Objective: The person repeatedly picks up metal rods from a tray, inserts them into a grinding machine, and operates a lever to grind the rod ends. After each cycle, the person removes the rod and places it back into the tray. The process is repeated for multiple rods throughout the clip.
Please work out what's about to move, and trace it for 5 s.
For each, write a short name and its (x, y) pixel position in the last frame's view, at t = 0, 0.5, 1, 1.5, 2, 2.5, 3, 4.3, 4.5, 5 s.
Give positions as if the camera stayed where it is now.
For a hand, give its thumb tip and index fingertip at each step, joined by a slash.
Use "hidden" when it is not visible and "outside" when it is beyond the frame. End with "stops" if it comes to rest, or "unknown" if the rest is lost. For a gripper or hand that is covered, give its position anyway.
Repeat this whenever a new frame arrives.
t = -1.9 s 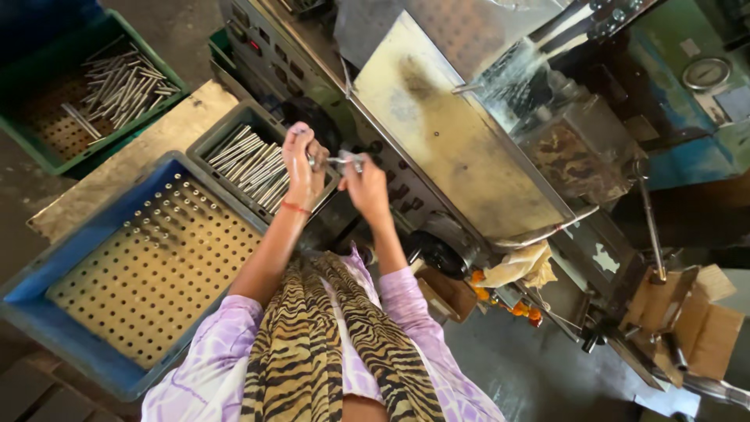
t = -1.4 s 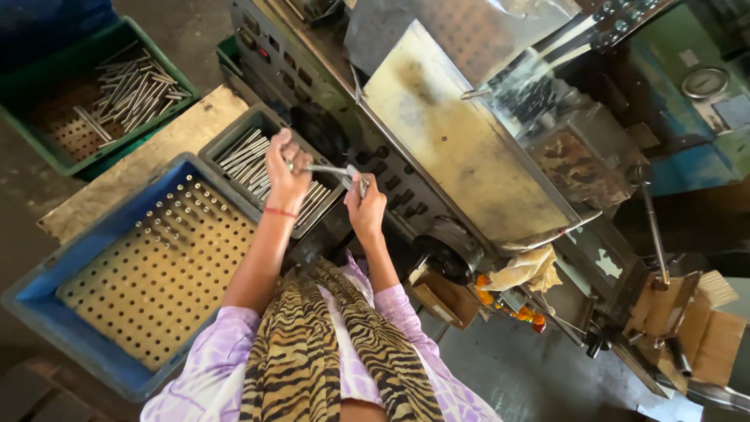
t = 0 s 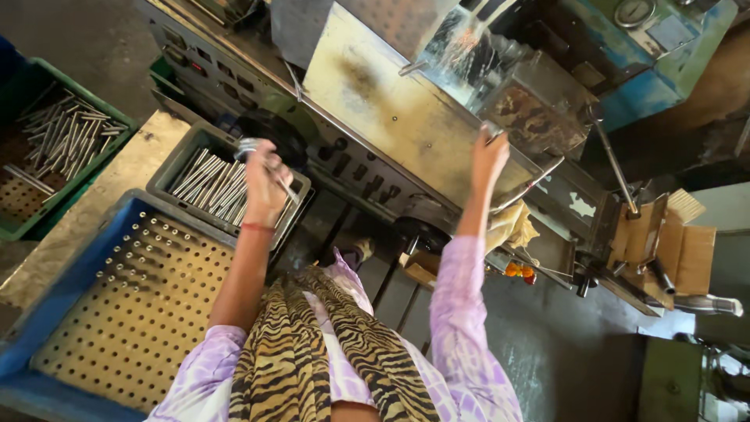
ring-shaped metal drive clamp: (248, 147) (291, 154) (267, 179) (252, 166) (328, 125) (376, 195) (346, 188) (340, 181) (348, 178) (381, 161)
steel rod: (277, 178) (285, 161) (258, 184) (244, 169) (263, 191) hidden hidden hidden hidden hidden
steel rod: hidden hidden hidden hidden hidden (178, 229) (192, 214) (311, 208) (331, 188) (367, 168)
left hand: (265, 143)/(266, 149) (300, 151)/(300, 164) (279, 162)/(262, 184) (261, 146)/(258, 171) (270, 193)/(263, 177) (185, 221)/(182, 223) (182, 192)/(176, 200) (347, 183)/(344, 178) (359, 183)/(353, 170) (390, 170)/(388, 160)
right hand: (481, 125)/(484, 136) (377, 154)/(364, 163) (300, 165)/(294, 176) (276, 165)/(278, 158) (345, 141)/(345, 138) (387, 203)/(388, 201) (357, 198)/(360, 192) (356, 194)/(365, 193) (368, 192)/(373, 189) (399, 179)/(400, 179)

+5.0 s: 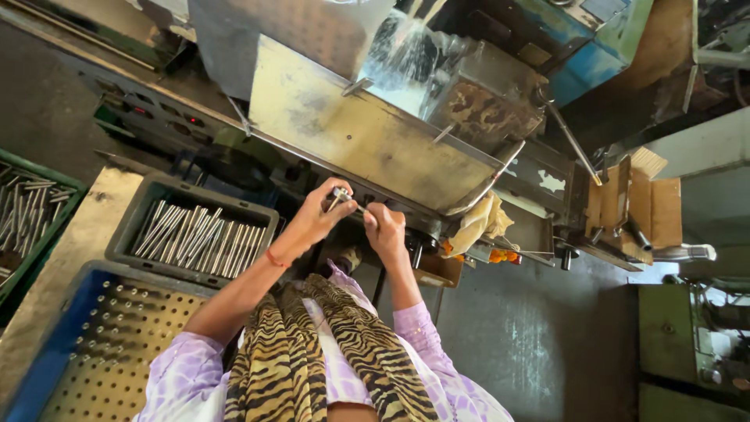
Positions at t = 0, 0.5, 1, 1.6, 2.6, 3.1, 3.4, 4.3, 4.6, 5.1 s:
ring-shaped metal drive clamp: (343, 196) (370, 166) (429, 127) (419, 22) outside outside outside outside hidden hidden
ring-shaped metal drive clamp: hidden hidden hidden outside outside (401, 1) outside (394, 66) (317, 136) (239, 195)
steel rod: (330, 206) (355, 180) (409, 144) (429, 47) (449, 14) (427, 13) (429, 10) (416, 16) (416, 16) hidden
steel rod: hidden hidden hidden (430, 10) (441, 16) (419, 14) (418, 11) (378, 71) (308, 143) (237, 201)
left hand: (354, 205)/(350, 194) (377, 176)/(376, 167) (438, 133)/(436, 127) (439, 3)/outside outside outside outside (411, 71)/(402, 80) (334, 135)/(317, 138) (250, 179)/(251, 203)
right hand: (364, 211)/(366, 209) (391, 204)/(392, 205) (443, 160)/(439, 166) (607, 137)/(609, 152) (609, 143)/(599, 159) (609, 142)/(599, 158) (601, 147)/(596, 160) (492, 239)/(483, 238) (409, 208)/(406, 204) (276, 182)/(273, 195)

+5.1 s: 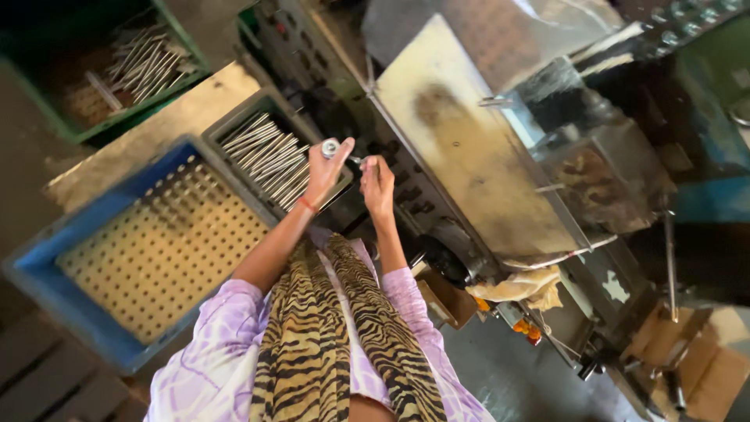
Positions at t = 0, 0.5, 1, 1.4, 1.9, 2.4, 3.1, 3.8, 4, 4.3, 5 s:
ring-shaped metal drive clamp: (334, 149) (291, 156) (375, 155) (404, 234) (389, 215) (385, 218) (379, 211) (371, 216) (373, 217) (373, 217) (382, 223)
steel rod: (329, 152) (285, 159) (292, 169) hidden hidden hidden hidden hidden hidden hidden hidden
left hand: (351, 140)/(339, 161) (308, 142)/(305, 161) (308, 170)/(307, 159) (331, 175)/(332, 174) (304, 163)/(308, 147) (266, 125)/(264, 109) (255, 106)/(250, 100) (262, 121)/(264, 114) (267, 108)/(264, 107) (259, 107)/(253, 103) (280, 129)/(287, 126)
right hand: (372, 155)/(363, 165) (311, 155)/(315, 147) (394, 172)/(396, 168) (415, 249)/(416, 246) (399, 231)/(401, 227) (395, 230)/(398, 227) (389, 224)/(392, 221) (379, 228)/(384, 225) (380, 230)/(385, 225) (381, 231)/(386, 226) (389, 237)/(393, 233)

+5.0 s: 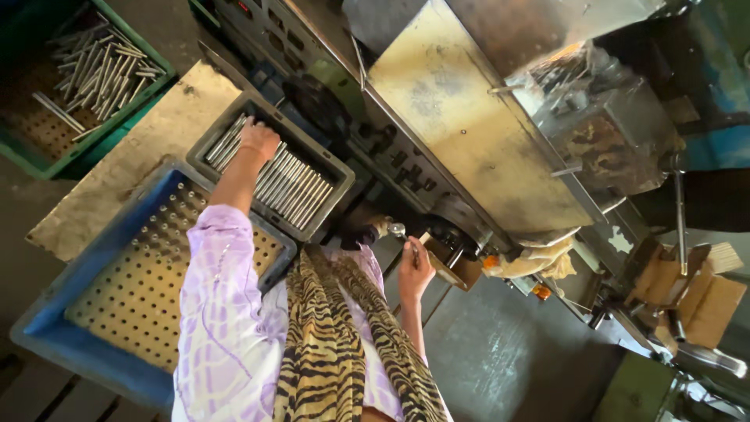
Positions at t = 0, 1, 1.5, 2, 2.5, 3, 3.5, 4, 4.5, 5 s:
ring-shaped metal drive clamp: (400, 232) (386, 236) (385, 241) (372, 244) (389, 222) (409, 245) (457, 226) (575, 209) (598, 42) (593, 27)
steel rod: hidden hidden (197, 238) (210, 218) (366, 244) (398, 246) (440, 223) (549, 203) (585, 77) (584, 55)
left hand: (274, 144)/(279, 138) (338, 194)/(340, 189) (211, 225)/(194, 219) (221, 212)/(216, 215) (386, 227)/(387, 207) (409, 262)/(409, 245) (472, 234)/(463, 224) (580, 220)/(574, 207) (625, 40)/(612, 28) (610, 21)/(601, 9)
right hand: (408, 245)/(411, 240) (396, 244)/(400, 238) (396, 245)/(399, 237) (387, 247)/(389, 239) (408, 231)/(406, 222) (432, 229)/(413, 245) (471, 241)/(469, 233) (570, 234)/(560, 220) (729, 229)/(722, 244) (712, 244)/(688, 257)

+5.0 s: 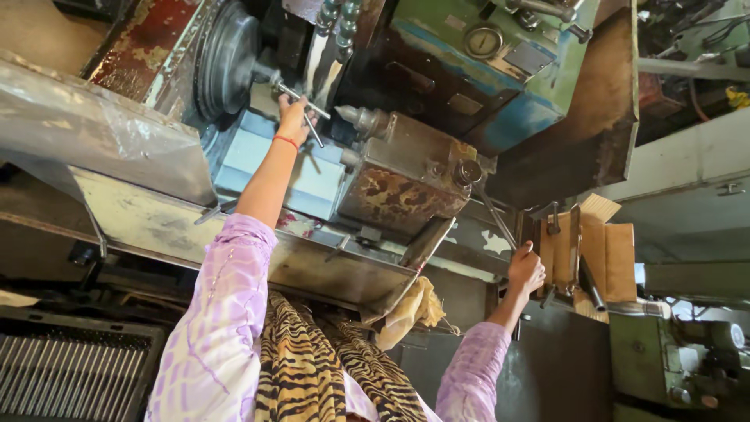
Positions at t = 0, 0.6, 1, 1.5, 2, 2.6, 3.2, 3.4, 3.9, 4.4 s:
ring-shaped metal drive clamp: (279, 86) (282, 97) (268, 89) (267, 89) (267, 89) (253, 186) (87, 339) (48, 373) outside outside
ring-shaped metal drive clamp: (293, 102) (289, 91) (281, 85) (280, 84) (279, 85) (253, 99) hidden hidden hidden hidden
steel rod: (305, 102) (308, 112) (297, 100) (297, 100) (297, 101) (222, 209) (89, 341) (63, 365) outside (8, 389)
steel rod: (309, 124) (315, 108) (308, 99) (308, 97) (308, 99) (301, 103) (301, 103) hidden hidden hidden
left hand: (309, 89)/(297, 81) (315, 89)/(294, 82) (302, 80)/(280, 72) (304, 79)/(278, 70) (302, 79)/(276, 70) (275, 184)/(268, 198) (120, 325)/(102, 336) (84, 338)/(85, 362) outside (10, 380)/(27, 378)
right hand: (530, 237)/(524, 254) (533, 232)/(527, 246) (528, 236)/(522, 250) (526, 251)/(523, 263) (514, 264)/(530, 257) (408, 350)/(405, 352) (203, 328)/(199, 336) (94, 358)/(93, 371) (13, 403)/(6, 407) outside

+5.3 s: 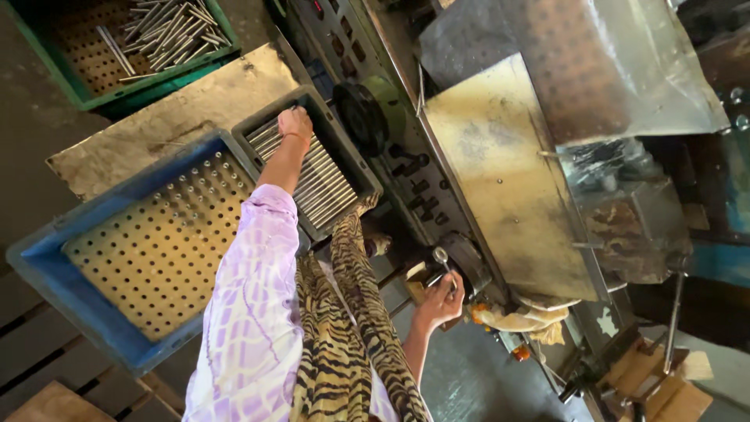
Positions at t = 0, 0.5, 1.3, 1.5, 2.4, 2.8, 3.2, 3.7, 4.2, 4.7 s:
ring-shaped metal drive clamp: (442, 258) (434, 247) (418, 247) (405, 249) (422, 277) (443, 275) (468, 373) outside outside (471, 389)
steel rod: (287, 114) (273, 126) (273, 126) (273, 126) hidden hidden hidden hidden hidden hidden
steel rod: hidden hidden (230, 187) (244, 187) (411, 282) (406, 295) (456, 380) outside outside (440, 405)
left hand: (307, 121)/(307, 108) (303, 159)/(299, 141) (248, 184)/(243, 186) (253, 181)/(247, 185) (419, 292)/(428, 276) (453, 289)/(449, 283) (478, 394)/(478, 380) outside outside (479, 404)/(478, 394)
right hand: (448, 276)/(451, 272) (440, 265)/(443, 260) (426, 265)/(429, 259) (416, 265)/(419, 258) (441, 276)/(428, 278) (459, 302)/(448, 300) (481, 401)/(478, 385) outside outside (477, 420)/(467, 418)

